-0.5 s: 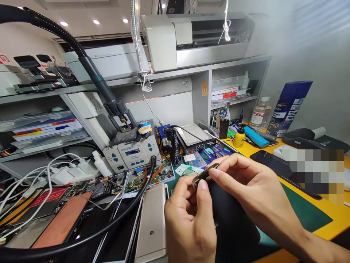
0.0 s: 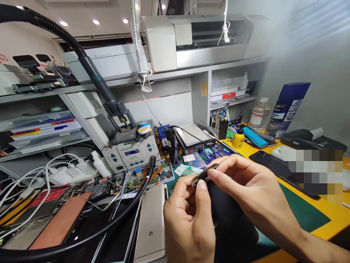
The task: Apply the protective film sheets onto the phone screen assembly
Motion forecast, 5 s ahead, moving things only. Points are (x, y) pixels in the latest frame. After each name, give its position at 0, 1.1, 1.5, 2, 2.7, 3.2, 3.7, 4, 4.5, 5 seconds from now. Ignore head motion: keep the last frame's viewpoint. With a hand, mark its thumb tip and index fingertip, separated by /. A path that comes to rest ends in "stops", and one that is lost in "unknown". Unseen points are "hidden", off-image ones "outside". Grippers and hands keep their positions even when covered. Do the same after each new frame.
black phone screen assembly: (226, 216) (223, 216) (224, 214) (225, 213) (227, 214) (225, 211) (228, 214) (229, 218) (232, 221) (237, 226)
left hand: (206, 177)/(208, 179) (206, 177)/(209, 178) (206, 179)/(208, 178) (207, 179)/(206, 178) (204, 179)/(203, 176) (201, 177)/(200, 179) (205, 179)/(205, 179) (205, 179)/(206, 182) (206, 181)/(207, 194) (208, 184)/(207, 212)
right hand: (207, 171)/(217, 177) (207, 172)/(220, 179) (207, 169)/(219, 178) (209, 166)/(218, 176) (213, 170)/(218, 175) (229, 157)/(227, 166) (210, 175)/(211, 177) (215, 173)/(218, 180) (211, 180)/(217, 185) (212, 191)/(218, 199)

